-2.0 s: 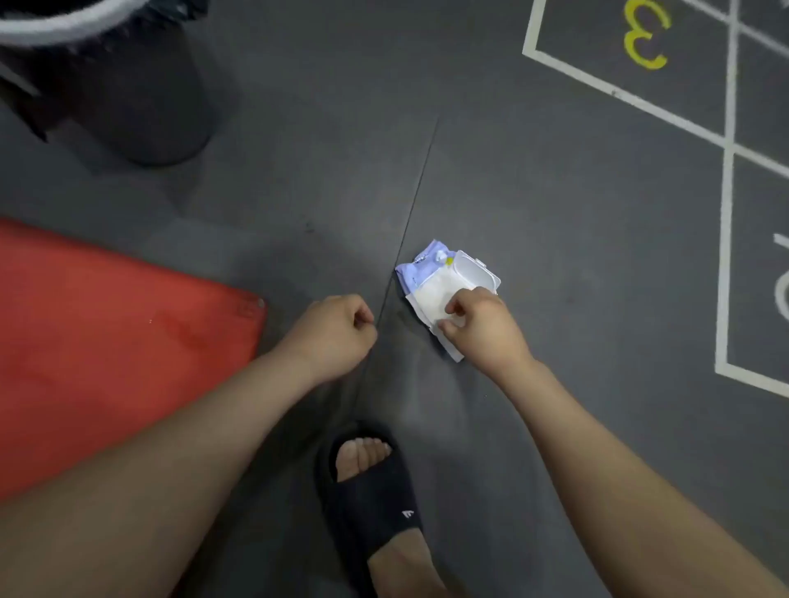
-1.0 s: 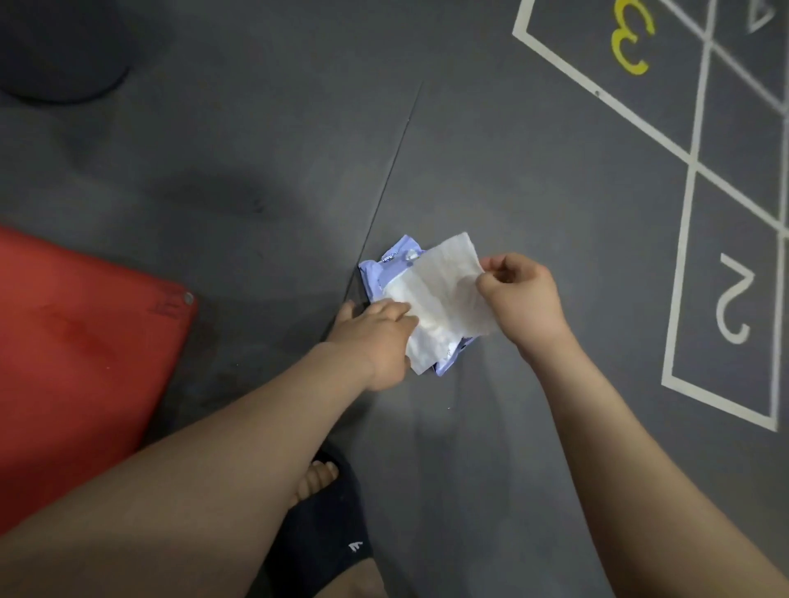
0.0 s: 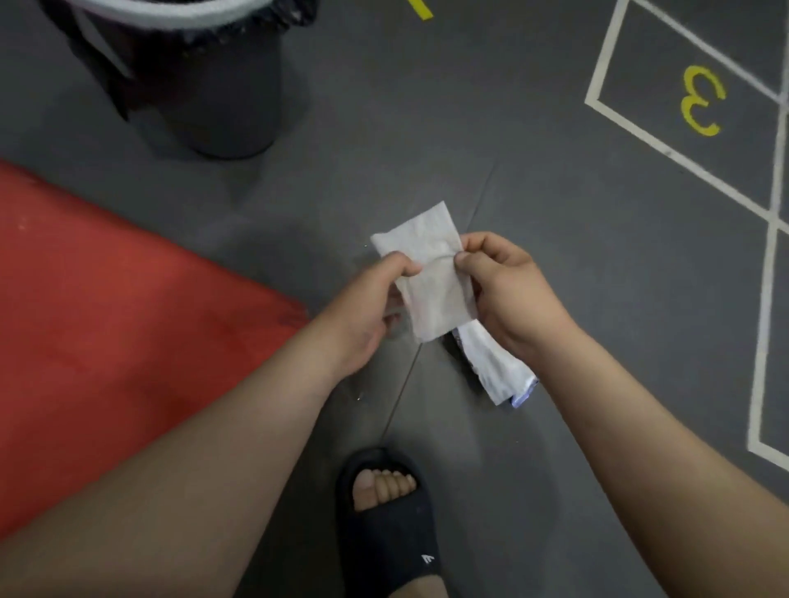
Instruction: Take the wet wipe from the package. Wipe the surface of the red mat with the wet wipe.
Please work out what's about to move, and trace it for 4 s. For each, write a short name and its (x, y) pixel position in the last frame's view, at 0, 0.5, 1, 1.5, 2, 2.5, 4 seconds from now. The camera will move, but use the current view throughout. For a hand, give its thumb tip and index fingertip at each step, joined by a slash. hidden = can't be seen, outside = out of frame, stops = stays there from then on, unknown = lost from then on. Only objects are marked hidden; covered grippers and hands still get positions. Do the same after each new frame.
white wet wipe: (427, 271) (291, 333) (225, 356) (257, 333) (246, 323) (242, 315) (212, 296)
left hand: (421, 266)/(426, 270) (250, 340)/(272, 329) (175, 394)/(193, 378) (127, 441)/(139, 437) (99, 469)/(105, 470) (111, 468)/(103, 446) (149, 499)/(107, 433)
right hand: (460, 260)/(449, 254) (318, 316)/(305, 310) (250, 341)/(252, 334) (258, 339)/(277, 328) (268, 349)/(253, 325) (255, 331)/(246, 317) (228, 306)/(221, 311)

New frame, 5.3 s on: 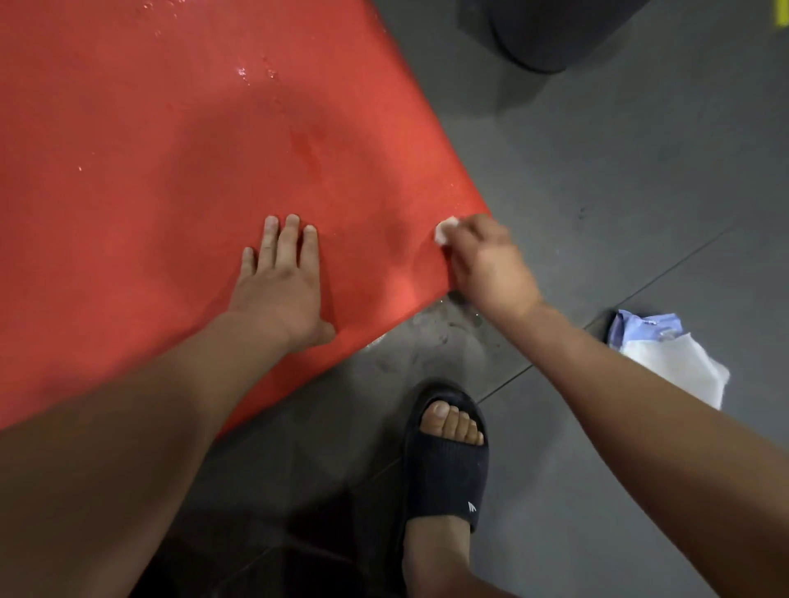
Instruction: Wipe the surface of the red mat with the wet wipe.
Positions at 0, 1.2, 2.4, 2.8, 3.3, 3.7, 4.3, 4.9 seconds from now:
white wet wipe: (448, 231) (435, 263) (455, 231) (457, 204) (414, 199) (417, 167) (385, 151) (390, 132)
left hand: (335, 331)/(305, 220) (339, 331)/(307, 221) (317, 300)/(308, 230) (323, 261)/(314, 231) (300, 290)/(270, 174) (300, 290)/(270, 174) (285, 268)/(254, 160) (267, 245)/(219, 136)
right hand: (455, 247)/(447, 236) (430, 269)/(434, 271) (464, 240)/(462, 239) (467, 223)/(464, 214) (419, 217)/(414, 210) (427, 172)/(427, 165) (385, 157)/(390, 157) (398, 142)/(397, 138)

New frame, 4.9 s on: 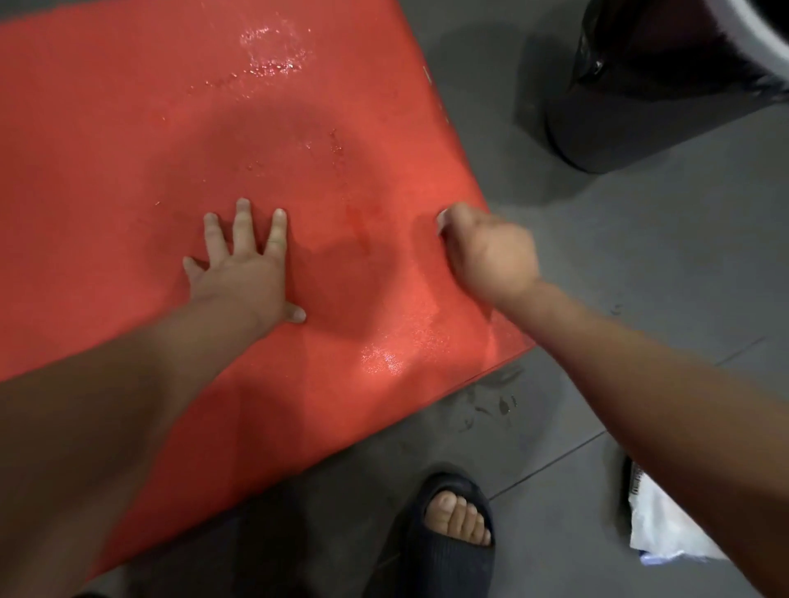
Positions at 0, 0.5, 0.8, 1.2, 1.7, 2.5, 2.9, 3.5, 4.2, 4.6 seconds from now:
white wet wipe: (443, 221) (464, 182) (414, 206) (384, 218) (404, 182) (352, 203) (356, 276) (424, 237) (436, 283) (419, 225)
right hand: (450, 232)/(449, 226) (469, 178)/(479, 184) (419, 221)/(416, 214) (396, 238)/(385, 232) (415, 200)/(408, 187) (366, 218)/(358, 215) (369, 287)/(364, 289) (429, 253)/(427, 243) (449, 300)/(439, 289) (432, 239)/(425, 234)

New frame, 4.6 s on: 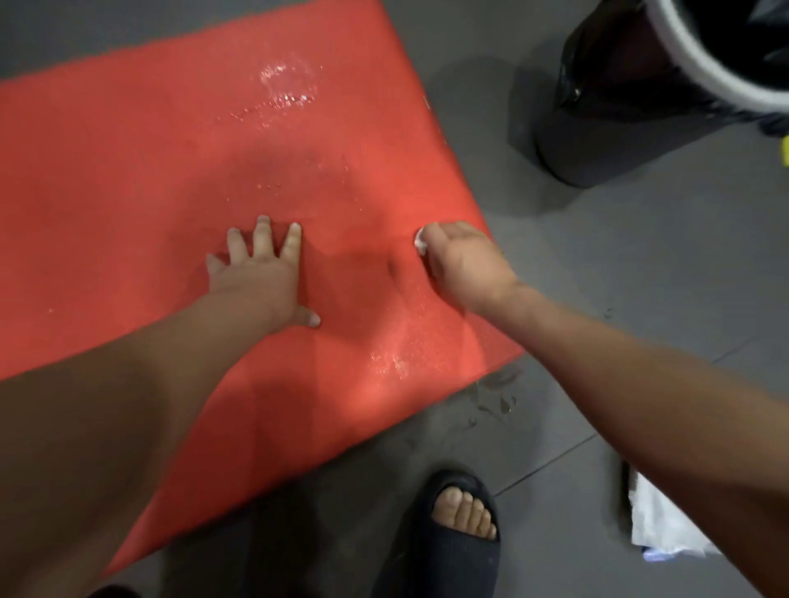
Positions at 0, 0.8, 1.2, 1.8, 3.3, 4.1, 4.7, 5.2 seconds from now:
white wet wipe: (422, 240) (404, 166) (386, 171) (428, 120) (341, 188) (372, 80) (318, 96) (367, 42)
left hand: (326, 320)/(295, 220) (281, 263)/(243, 156) (287, 266)/(242, 156) (284, 267)/(237, 153) (284, 266)/(238, 151) (283, 264)/(233, 148) (281, 265)/(232, 152) (280, 264)/(237, 154)
right hand: (434, 253)/(428, 248) (410, 181)/(407, 175) (395, 184)/(390, 182) (436, 121)/(437, 120) (353, 204)/(345, 199) (374, 76)/(383, 82) (334, 106)/(329, 102) (371, 39)/(380, 38)

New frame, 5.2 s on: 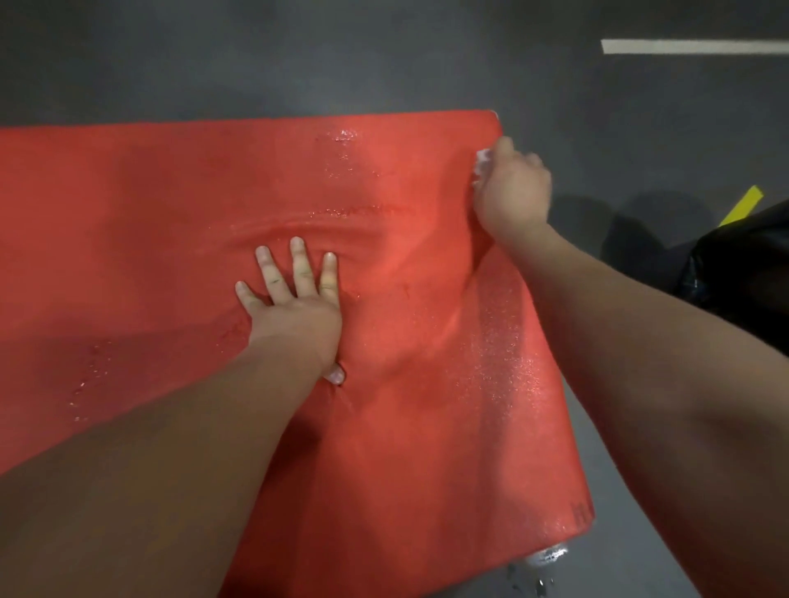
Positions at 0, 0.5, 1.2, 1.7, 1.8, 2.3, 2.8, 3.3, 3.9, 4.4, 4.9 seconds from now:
white wet wipe: (483, 163) (472, 136) (437, 122) (484, 123) (466, 116) (419, 119) (425, 130) (388, 143) (377, 228) (410, 239) (441, 257)
left hand: (340, 381)/(323, 252) (340, 381)/(324, 251) (342, 379)/(322, 252) (341, 379)/(321, 251) (340, 379)/(323, 253) (340, 380)/(321, 253) (340, 381)/(320, 251) (340, 382)/(322, 251) (342, 382)/(323, 252) (340, 387)/(327, 252) (309, 395)/(280, 273)
right hand: (490, 164)/(497, 162) (484, 134)/(492, 133) (447, 129)/(442, 132) (495, 127)/(483, 134) (474, 121)/(470, 127) (433, 130)/(420, 130) (432, 142)/(423, 144) (398, 165)/(385, 161) (403, 251)/(383, 240) (423, 259)/(404, 247) (478, 258)/(477, 250)

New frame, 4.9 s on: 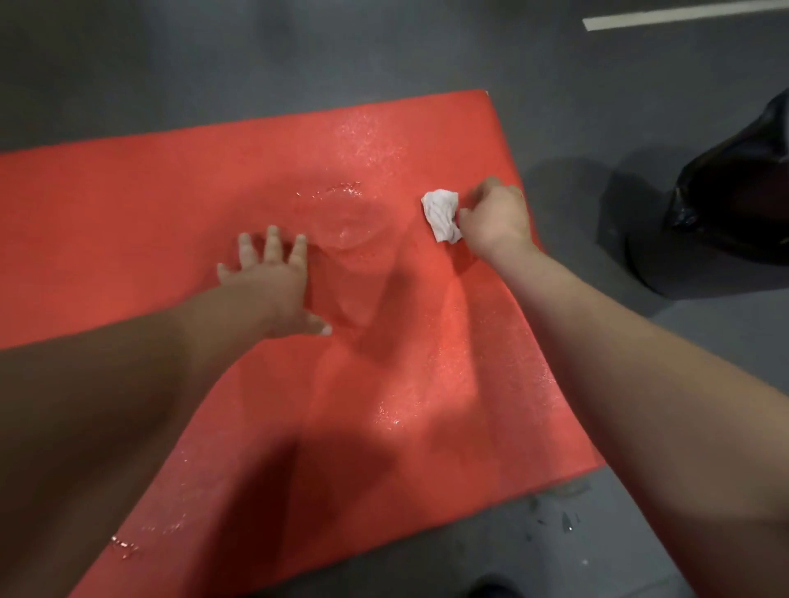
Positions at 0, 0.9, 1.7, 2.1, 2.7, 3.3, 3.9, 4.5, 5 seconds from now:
white wet wipe: (441, 215) (426, 216) (378, 210) (379, 182) (359, 162) (389, 141) (305, 115) (270, 128) (441, 114)
left hand: (331, 335)/(302, 235) (315, 355)/(288, 243) (315, 354)/(286, 243) stops
right hand: (474, 210)/(474, 205) (428, 219)/(438, 225) (388, 220)/(383, 217) (380, 186)/(385, 189) (362, 164)/(367, 165) (389, 151)/(392, 141) (316, 124)/(310, 123) (285, 127)/(278, 129) (451, 103)/(450, 113)

